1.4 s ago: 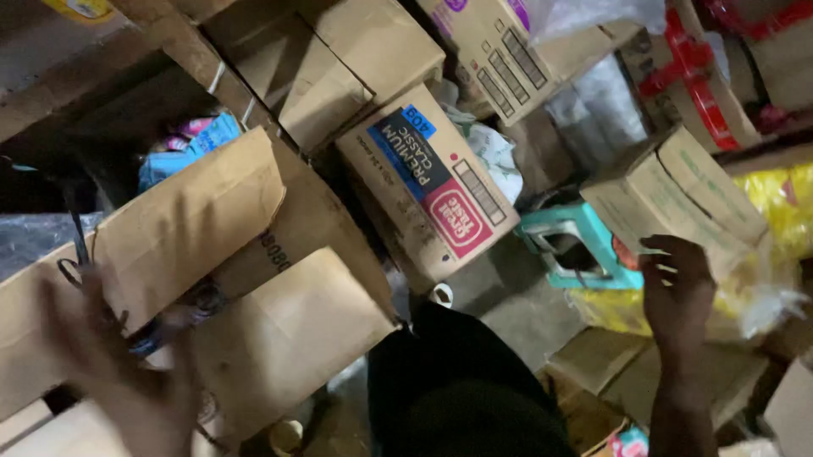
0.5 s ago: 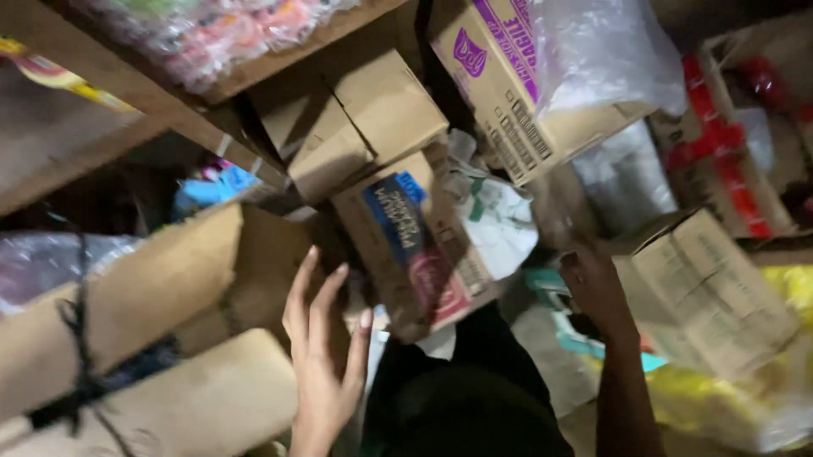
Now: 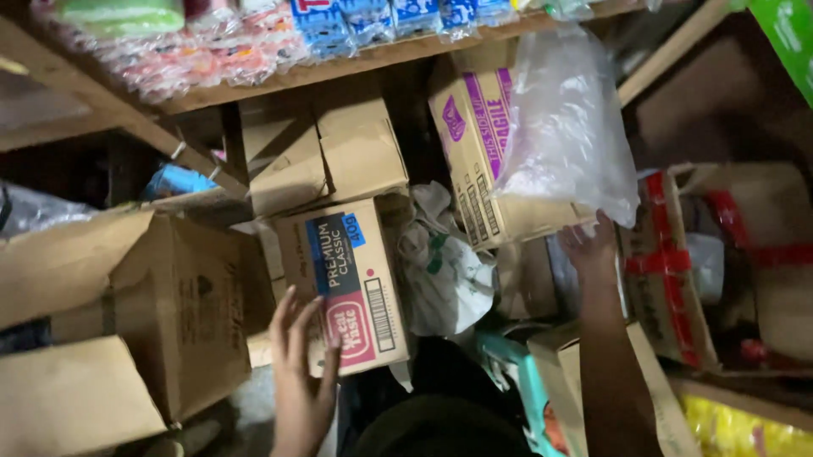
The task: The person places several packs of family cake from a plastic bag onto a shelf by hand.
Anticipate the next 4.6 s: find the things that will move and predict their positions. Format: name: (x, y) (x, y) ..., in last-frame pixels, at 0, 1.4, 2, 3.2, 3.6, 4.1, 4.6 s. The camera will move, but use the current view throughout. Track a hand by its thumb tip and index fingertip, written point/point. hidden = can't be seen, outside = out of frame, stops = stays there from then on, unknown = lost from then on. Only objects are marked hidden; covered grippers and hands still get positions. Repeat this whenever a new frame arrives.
translucent white plastic bag: (565, 133) (495, 241) (437, 263) (439, 257) (392, 298) (333, 283) (313, 278)
folded green cloth: (121, 14) (121, 14) (121, 14) (121, 14) (121, 14) (121, 14) outside
left hand: (338, 337)/(319, 300) (443, 260)/(444, 250) (428, 315)/(434, 286) (391, 270)/(406, 259) (222, 311)/(247, 294) (232, 327)/(202, 308) (243, 337)/(221, 310)
right hand: (603, 213)/(596, 223) (454, 350)/(450, 334) (523, 247)/(504, 246) (456, 261)/(450, 241) (517, 227)/(498, 232) (286, 127)/(286, 100) (162, 41)/outside

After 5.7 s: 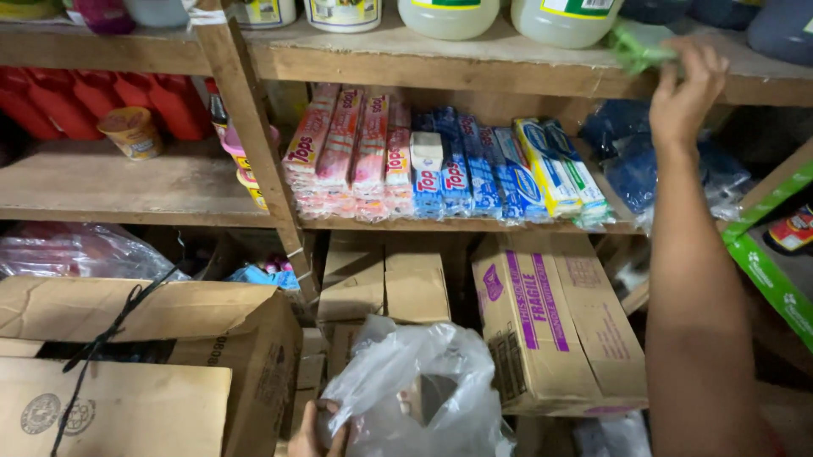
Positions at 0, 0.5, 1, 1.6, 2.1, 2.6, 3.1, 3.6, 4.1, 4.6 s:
translucent white plastic bag: (417, 391) (433, 388) (452, 384) (453, 354) (455, 381) (416, 356) (409, 381) (398, 397) (390, 365) (383, 361)
folded green cloth: (642, 48) (670, 50) hidden hidden hidden hidden hidden hidden hidden hidden
left hand: (343, 424)/(330, 408) (354, 400)/(357, 388) (367, 361)/(344, 316) (403, 396)/(376, 366) (324, 409)/(339, 379) (342, 413)/(321, 376) (319, 425)/(295, 380) (388, 396)/(376, 353) (282, 365)/(285, 317) (406, 451)/(410, 372)
right hand: (672, 68)/(671, 44) (448, 353)/(424, 264) (485, 314)/(475, 301) (547, 293)/(520, 284) (567, 326)/(561, 300) (532, 317)/(552, 296) (441, 453)/(456, 436) outside outside/(459, 446) (472, 437)/(457, 429)

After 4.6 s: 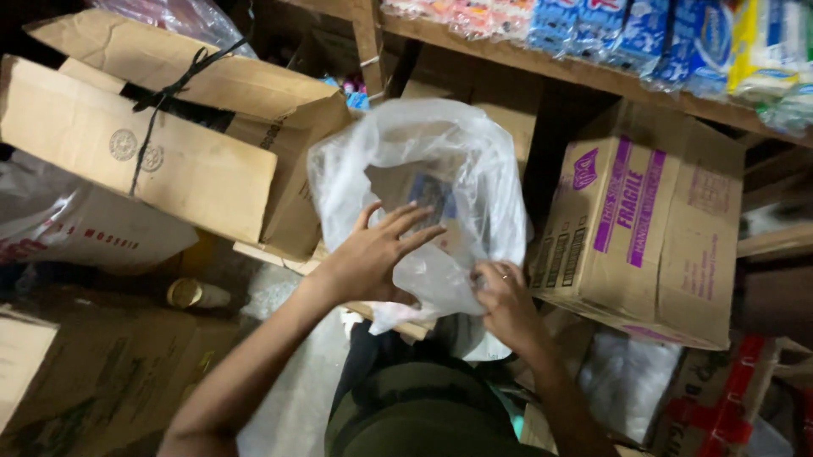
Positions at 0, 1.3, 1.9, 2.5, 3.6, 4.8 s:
translucent white plastic bag: (422, 209) (413, 212) (452, 254) (443, 248) (434, 228) (422, 237)
left hand: (417, 295)/(444, 226) (291, 254)/(306, 232) (373, 226)/(392, 157) (368, 242)/(381, 218) (413, 247)/(401, 206) (405, 235)/(408, 211)
right hand: (489, 307)/(477, 296) (482, 146)/(476, 126) (506, 229)/(499, 210) (553, 178)/(578, 148) (520, 240)/(524, 212) (415, 209)/(414, 186)

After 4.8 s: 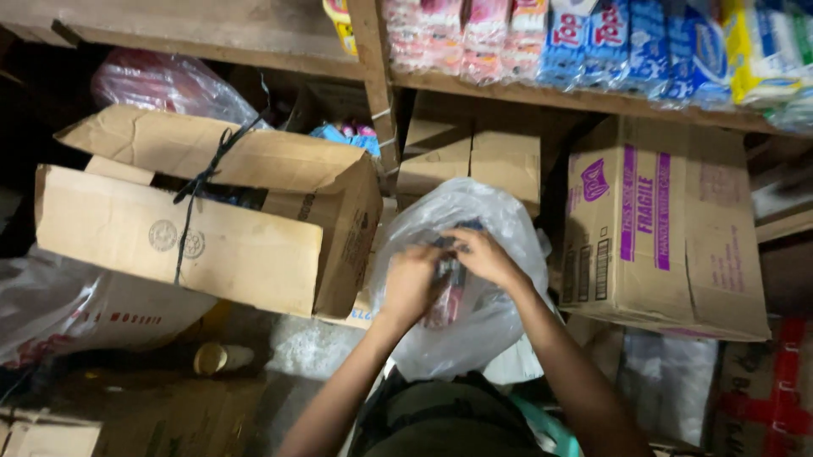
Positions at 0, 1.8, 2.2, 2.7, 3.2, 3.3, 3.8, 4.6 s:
translucent white plastic bag: (460, 279) (458, 239) (451, 274) (456, 260) (461, 261) (459, 261) (446, 250) (434, 263)
long pink Tops pack: hidden outside (475, 62) (558, 331) (470, 276) (453, 265) (431, 262) (402, 277)
left hand: (445, 280)/(444, 256) (407, 293)/(407, 265) (408, 296)/(398, 267) (413, 282)/(393, 245) (419, 301)/(401, 257) (416, 300)/(400, 258) (405, 299)/(392, 258) (393, 299)/(378, 264)
right hand: (447, 252)/(441, 229) outside (538, 110)/(521, 93) (649, 404)/(635, 369) (494, 316)/(492, 301) (466, 303)/(468, 289) (441, 300)/(445, 277) (430, 335)/(423, 308)

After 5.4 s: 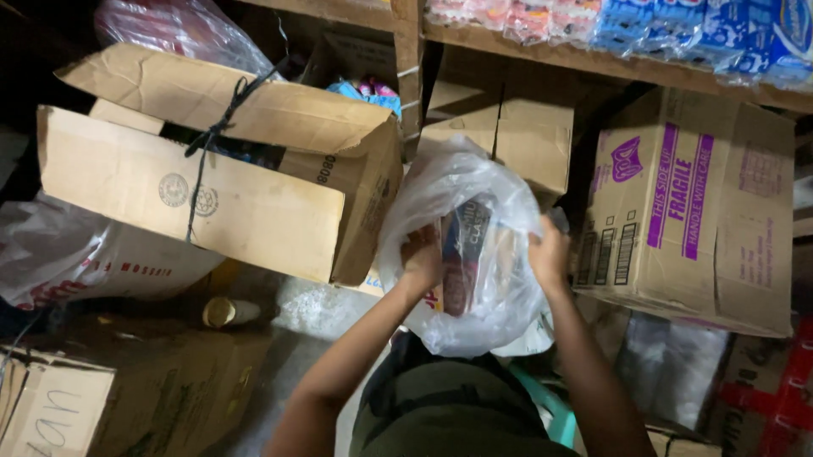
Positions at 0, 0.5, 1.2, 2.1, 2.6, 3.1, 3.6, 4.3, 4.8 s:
long pink Tops pack: (433, 260) (432, 267) (417, 245) (414, 258) stops
long pink Tops pack: hidden hidden outside (497, 13) (497, 159) (555, 307) (498, 301) (465, 264) (454, 260)
left hand: (449, 258)/(430, 226) (454, 262)/(439, 224) (447, 266)/(443, 239) (452, 181)/(478, 176) (506, 209)/(495, 179) (537, 355)/(521, 349) (457, 361)/(461, 320) (447, 361)/(456, 353) (458, 311)/(455, 284)
right hand: (526, 232)/(536, 212) (561, 224)/(576, 202) (469, 12)/outside (504, 128)/(502, 93) (547, 257)/(559, 217) (560, 296)/(548, 279) (499, 275)/(487, 269) (473, 239)/(469, 227) (464, 244)/(468, 228)

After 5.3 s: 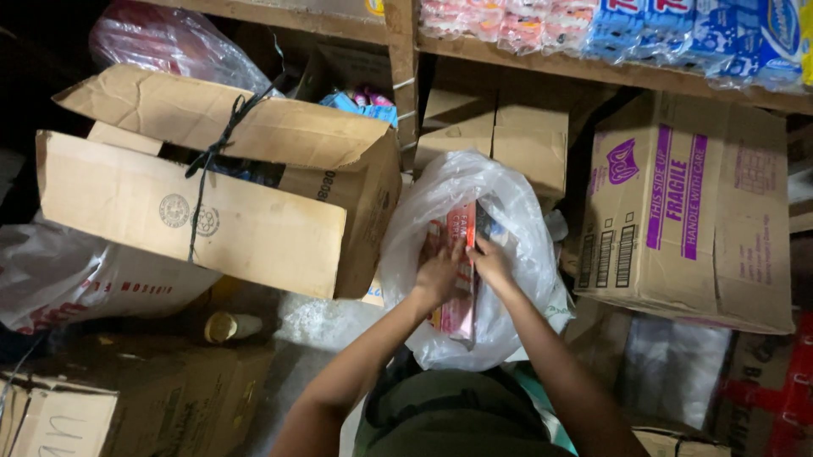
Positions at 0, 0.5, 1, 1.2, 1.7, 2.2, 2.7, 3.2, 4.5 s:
long pink Tops pack: outside outside outside outside outside outside outside (573, 180) (508, 266)
left hand: (467, 299)/(459, 237) (464, 298)/(457, 236) (455, 295)/(460, 235) (455, 288)/(461, 229) (457, 294)/(462, 232) (458, 290)/(461, 232) (452, 283)/(455, 244) (454, 298)/(454, 254) (453, 300)/(457, 239)
right hand: (466, 247)/(469, 229) (487, 244)/(495, 230) (489, 157)/(482, 148) (527, 31)/(521, 35) (540, 17)/(532, 25) outside (515, 18)/(488, 16) (628, 259)/(603, 223) (493, 295)/(491, 275)

